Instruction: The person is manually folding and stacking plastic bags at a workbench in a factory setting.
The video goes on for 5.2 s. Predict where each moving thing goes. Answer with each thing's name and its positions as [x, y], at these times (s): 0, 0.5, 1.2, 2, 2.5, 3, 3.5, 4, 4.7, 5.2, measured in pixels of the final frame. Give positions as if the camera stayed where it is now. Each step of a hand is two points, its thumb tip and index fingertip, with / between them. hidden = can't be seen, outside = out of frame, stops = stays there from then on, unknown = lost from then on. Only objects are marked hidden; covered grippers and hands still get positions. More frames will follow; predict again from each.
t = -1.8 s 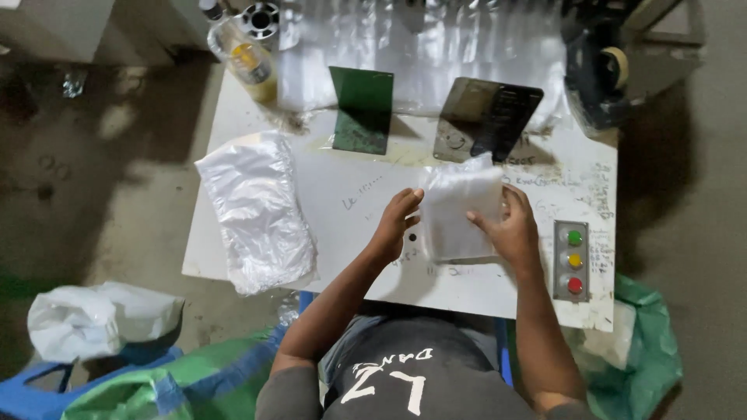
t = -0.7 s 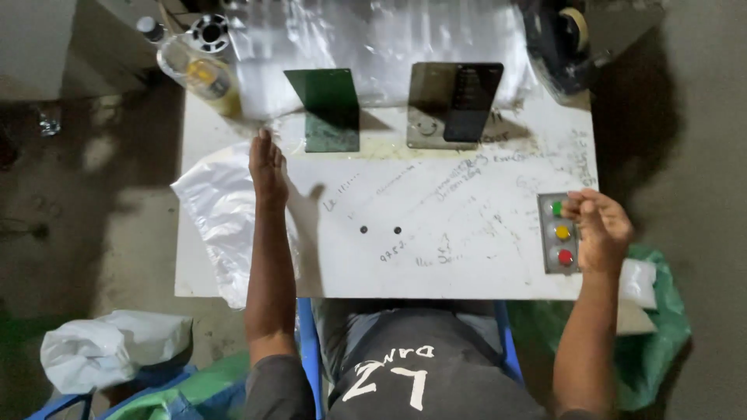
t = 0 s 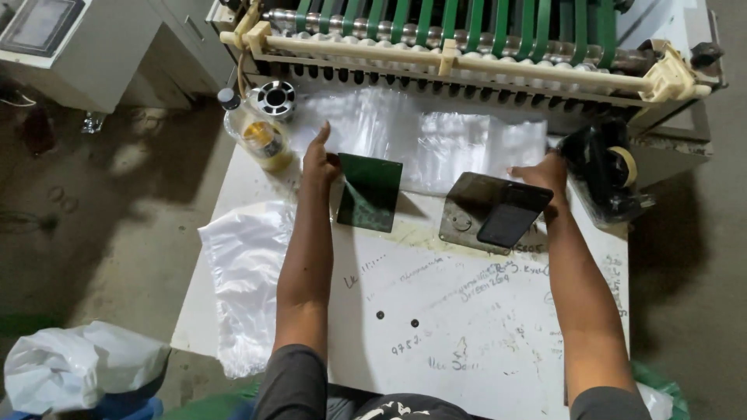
stack of clear plastic bags: [364, 131] [293, 113] [409, 332] [420, 312] [408, 298] [409, 299] [397, 342] [412, 350] [440, 345] [498, 334]
stack of clear plastic bags: [490, 146] [575, 172] [555, 316] stops
single clear plastic bag: hidden hidden hidden hidden hidden hidden hidden [250, 291] [425, 301] [409, 295]
left hand: [326, 118]/[330, 142] [315, 155]/[291, 148] [382, 282]/[389, 287] [388, 311]/[395, 301] [364, 298]/[373, 282] [362, 299]/[347, 287] [356, 325]/[344, 298] [278, 304]/[277, 310] [380, 306]/[387, 297] [371, 294]/[369, 287]
right hand: [509, 166]/[535, 160] [586, 220]/[611, 212] [467, 301]/[447, 285] [453, 356]/[427, 320] [421, 360]/[469, 313] [421, 331]/[417, 304] [405, 348]/[410, 332] [417, 352]/[422, 335] [458, 372]/[440, 351] [500, 349]/[506, 325]

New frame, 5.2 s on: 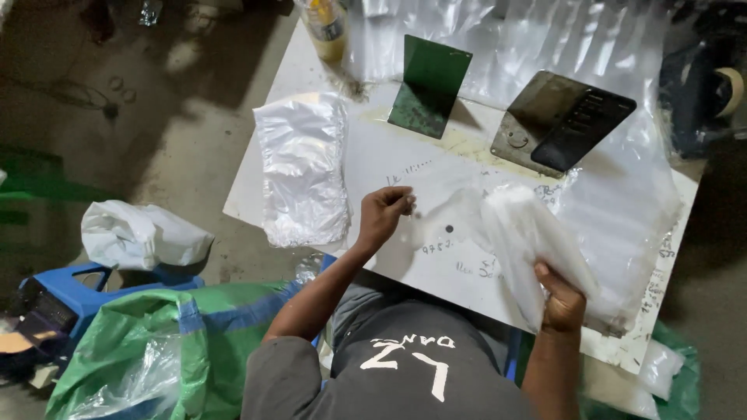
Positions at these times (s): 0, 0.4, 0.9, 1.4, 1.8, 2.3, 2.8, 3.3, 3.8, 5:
stack of clear plastic bags: [535, 251] [482, 248] [490, 223] [441, 202] [420, 216] [445, 200] [429, 198] [428, 199] [428, 199] hidden
stack of clear plastic bags: [619, 233] [619, 233] [619, 233] [619, 233] [619, 233] [619, 233] [619, 233] [606, 233] [498, 306] [414, 230]
single clear plastic bag: [449, 204] [461, 238] [467, 216] [454, 219] [432, 220] [461, 201] [452, 201] [455, 201] [455, 201] hidden
left hand: [413, 196]/[411, 191] [432, 228]/[428, 230] [442, 235]/[451, 230] [493, 305]/[494, 300] [413, 208]/[415, 181] [418, 209]/[417, 181] [390, 199]/[386, 176] [469, 237]/[446, 192] [468, 311]/[478, 304] [398, 225]/[398, 217]
right hand: [534, 265]/[544, 244] [496, 247]/[499, 234] [494, 233]/[501, 219] [491, 200]/[470, 204] [445, 201]/[439, 195] [367, 212]/[376, 172] [612, 200]/[641, 183] [615, 212]/[639, 211] [544, 324]/[571, 265] [451, 247]/[446, 224]

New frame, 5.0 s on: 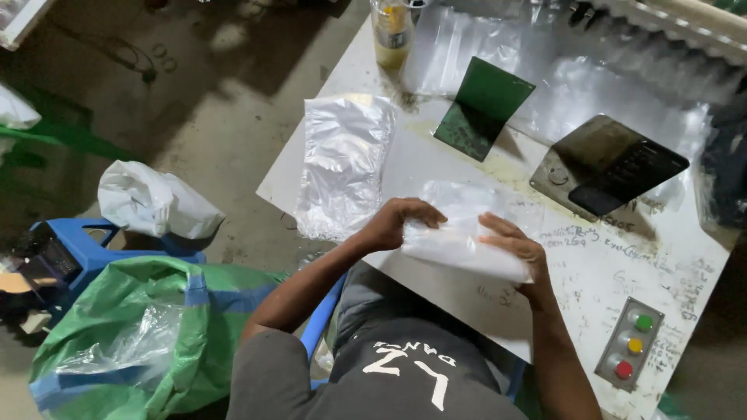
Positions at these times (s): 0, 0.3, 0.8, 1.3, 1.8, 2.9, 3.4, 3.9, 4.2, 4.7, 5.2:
stack of clear plastic bags: hidden hidden hidden [456, 248] [454, 267] [509, 278] [484, 284] [477, 272] [492, 262] hidden hidden
stack of clear plastic bags: [465, 239] [452, 213] [463, 210] [457, 215] [462, 245] [522, 268] [509, 267] [499, 255] [509, 256] [498, 230] [480, 233]
single clear plastic bag: hidden hidden hidden hidden [344, 170] [481, 244] [480, 262] [470, 257] [486, 252] [493, 234] [485, 246]
left hand: [434, 234]/[436, 226] [429, 217]/[414, 182] [448, 219]/[431, 185] [440, 223]/[413, 189] [342, 191]/[335, 192] [451, 216]/[447, 217] [448, 222]/[449, 221] [446, 244]/[446, 247] [463, 230]/[479, 206] [514, 258]/[515, 258] [534, 335]/[544, 312]
right hand: [485, 265]/[482, 241] [479, 220]/[507, 197] [474, 218]/[522, 197] [461, 242]/[468, 223] [475, 276]/[468, 246] [521, 301]/[524, 277] [519, 286]/[526, 269] [493, 281]/[496, 253] [501, 281]/[506, 255] [499, 262]/[504, 249] [544, 244]/[552, 225]

